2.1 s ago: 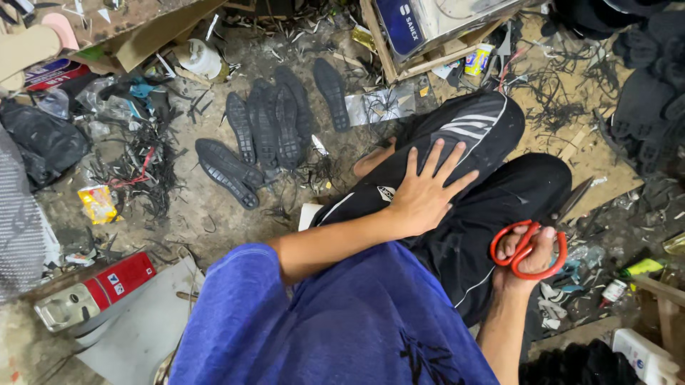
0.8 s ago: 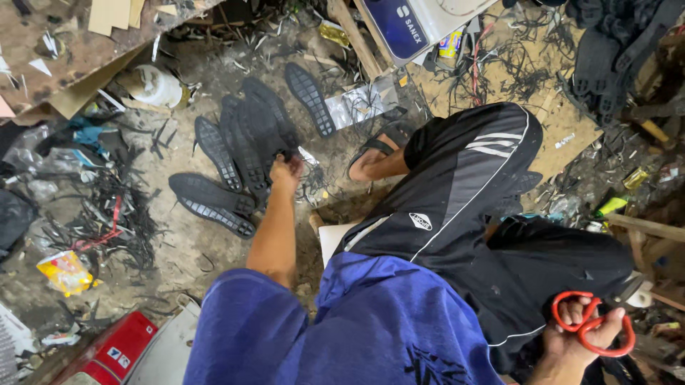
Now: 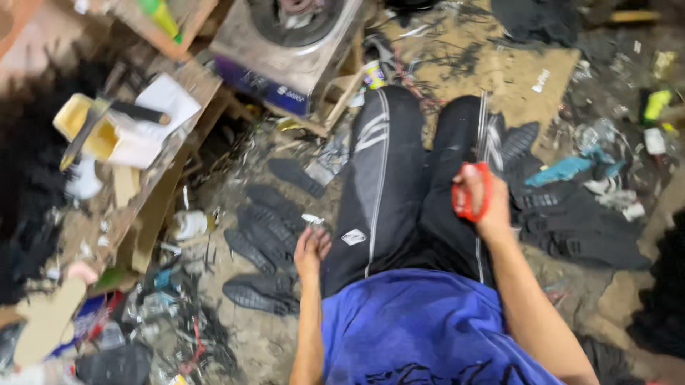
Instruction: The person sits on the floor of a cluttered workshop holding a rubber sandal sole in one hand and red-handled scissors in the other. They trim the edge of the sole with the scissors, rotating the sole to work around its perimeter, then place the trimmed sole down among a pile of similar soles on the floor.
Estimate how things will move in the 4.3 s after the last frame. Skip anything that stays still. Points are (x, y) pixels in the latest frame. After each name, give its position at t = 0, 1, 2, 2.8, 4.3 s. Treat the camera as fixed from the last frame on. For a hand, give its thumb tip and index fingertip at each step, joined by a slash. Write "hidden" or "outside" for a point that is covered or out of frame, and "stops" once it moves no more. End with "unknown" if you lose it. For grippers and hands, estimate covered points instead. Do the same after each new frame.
red-handled scissors: (477, 166) (520, 190) (522, 194) (518, 201) (529, 233)
left hand: (312, 227)/(310, 213) (391, 155)/(375, 131) (393, 152)/(378, 129) (393, 153)/(377, 130) (430, 169)/(431, 155)
right hand: (469, 169)/(458, 185) (517, 167)/(500, 186) (518, 172)/(506, 194) (515, 173)/(495, 200) (571, 250)/(519, 270)

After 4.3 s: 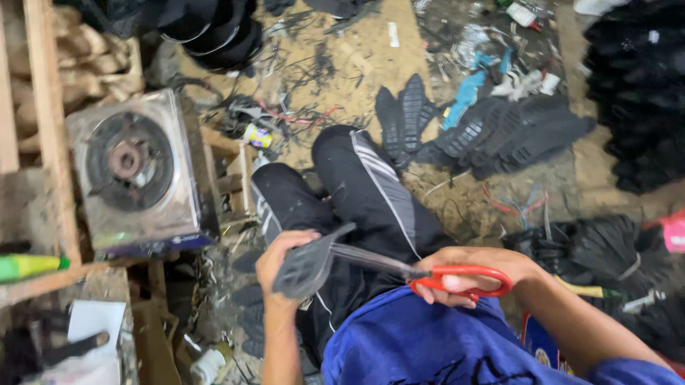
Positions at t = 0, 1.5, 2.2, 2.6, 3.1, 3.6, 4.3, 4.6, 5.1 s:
red-handled scissors: (420, 275) (373, 256) (369, 259) (364, 248) (364, 244) (373, 244) (341, 251) (354, 247) (343, 245)
black rubber sole: (310, 262) (266, 254) (287, 262) (307, 261) (330, 274) (310, 265) (310, 267) (304, 268) (303, 268)
left hand: (319, 250)/(310, 238) (281, 264)/(252, 241) (290, 264)/(252, 239) (311, 269)/(278, 241) (311, 261)/(286, 231) (286, 263)/(279, 239) (298, 269)/(289, 246) stops
right hand: (451, 287)/(439, 304) (378, 282)/(392, 253) (378, 283)/(392, 264) (373, 267)/(371, 237) (368, 269)/(370, 232) (376, 268)/(386, 249) (342, 293)/(343, 232) (357, 286)/(367, 238) (351, 293)/(355, 234)

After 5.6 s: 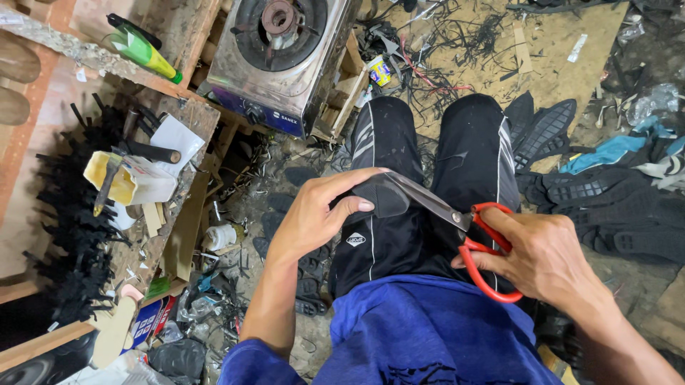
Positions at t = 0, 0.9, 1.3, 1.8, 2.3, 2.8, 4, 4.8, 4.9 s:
red-handled scissors: (462, 222) (478, 214) (465, 217) (445, 207) (445, 216) (448, 230) (445, 236) (446, 235) (436, 239)
black rubber sole: (383, 197) (373, 166) (337, 154) (354, 165) (351, 159) (347, 150) (370, 178) (364, 184) (368, 183)
left hand: (366, 204)/(380, 170) (366, 178)/(354, 155) (379, 176)/(363, 144) (379, 188)/(363, 157) (374, 187)/(355, 153) (367, 190)/(349, 141) (382, 199)/(359, 153) (372, 204)/(367, 162) (377, 204)/(365, 159)
right hand: (458, 263)/(485, 221) (467, 238)/(491, 231) (452, 241)/(466, 236) (426, 242)/(456, 197) (425, 251)/(458, 217) (434, 264)/(456, 230) (437, 248)/(448, 251) (441, 256)/(445, 255) (436, 262)/(442, 252)

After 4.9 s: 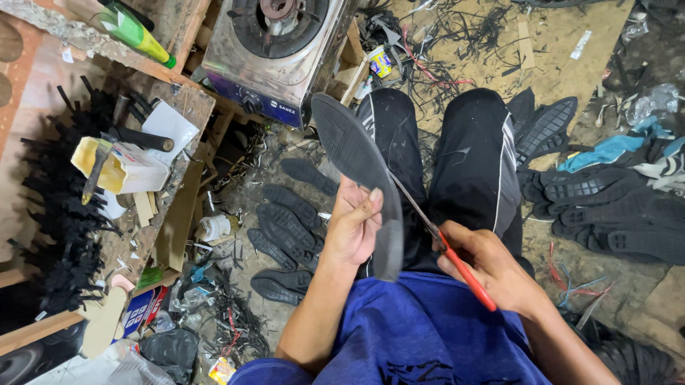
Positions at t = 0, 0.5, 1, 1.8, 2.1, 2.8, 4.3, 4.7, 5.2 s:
red-handled scissors: (438, 235) (469, 207) (482, 228) (451, 238) (447, 240) (448, 236) (438, 223) (442, 229) (441, 229)
black rubber sole: (369, 176) (392, 185) (387, 180) (313, 164) (318, 163) (355, 172) (382, 199) stops
left hand: (379, 198)/(366, 151) (400, 206)/(382, 164) (396, 205)/(374, 161) (363, 194)/(359, 180) (366, 195)/(357, 179) (378, 201)/(364, 171) (388, 201)/(373, 169) (386, 206)/(375, 171) (388, 207)/(376, 171)
right hand: (438, 259)/(443, 249) (461, 228)/(453, 227) (442, 260)/(449, 236) (442, 271)/(470, 230) (441, 270)/(472, 242) (441, 263)/(468, 243) (429, 253)/(453, 221) (433, 258)/(456, 224) (430, 259)/(455, 227)

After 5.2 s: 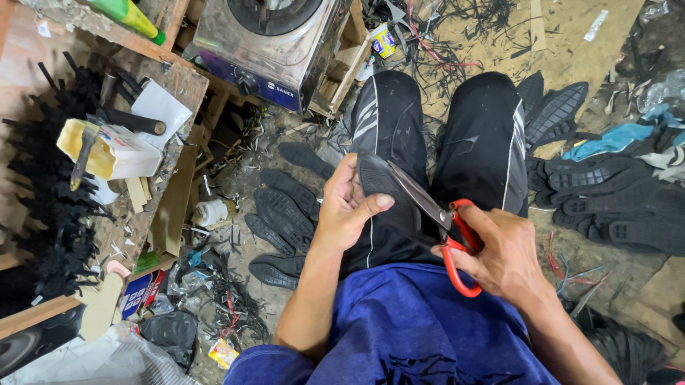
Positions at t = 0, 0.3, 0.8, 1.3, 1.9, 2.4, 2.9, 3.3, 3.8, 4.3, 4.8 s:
red-handled scissors: (445, 221) (448, 221) (450, 220) (449, 217) (453, 217) (451, 213) (479, 164) (482, 153) stops
black rubber sole: (387, 192) (391, 194) (393, 195) (393, 194) (393, 192) (396, 192) (405, 176) (409, 175) stops
left hand: (391, 199)/(379, 160) (393, 200)/(385, 162) (396, 204)/(390, 163) (398, 205)/(394, 165) (398, 201)/(394, 164) (402, 196)/(397, 161) (401, 158)/(395, 141) (406, 160)/(403, 144) stops
right hand: (433, 252)/(460, 219) (438, 251)/(463, 218) (438, 252)/(465, 223) (437, 246)/(467, 227) (439, 245)/(475, 231) (442, 239)/(473, 230) (466, 174)/(464, 184) (479, 160)/(467, 177) (477, 155)/(466, 174) (475, 153)/(464, 173) (470, 158)/(463, 176)

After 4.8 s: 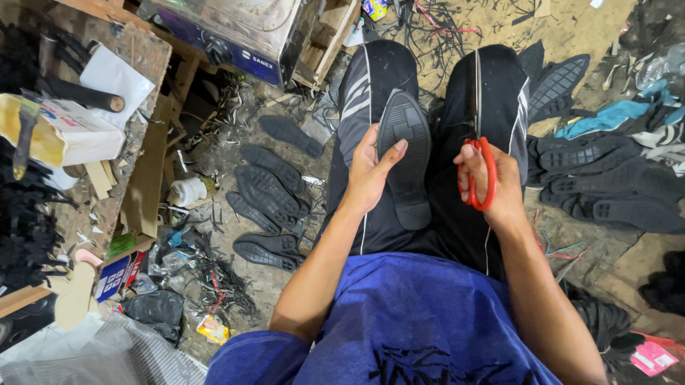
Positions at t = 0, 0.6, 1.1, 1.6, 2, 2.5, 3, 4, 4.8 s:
red-handled scissors: (476, 137) (474, 138) (475, 136) (458, 171) (490, 193) (472, 205) (474, 210) (481, 214) (464, 205)
black rubber sole: (406, 158) (406, 158) (406, 157) (409, 174) (406, 178) (403, 195) (398, 205) (382, 146) (371, 145)
left hand: (402, 144)/(401, 124) (403, 146)/(401, 125) (403, 143)/(401, 124) (398, 168)/(394, 147) (390, 176)/(388, 149) (392, 197)/(392, 171) (394, 202)/(394, 177) (401, 173)/(394, 157) (397, 178)/(397, 144)
right hand: (468, 146)/(459, 164) (466, 146)/(457, 164) (464, 146)/(457, 163) (438, 194)/(447, 186) (467, 214)/(475, 197) (436, 247)/(488, 188) (434, 252)/(492, 192) (460, 238)/(504, 230) (437, 235)/(479, 204)

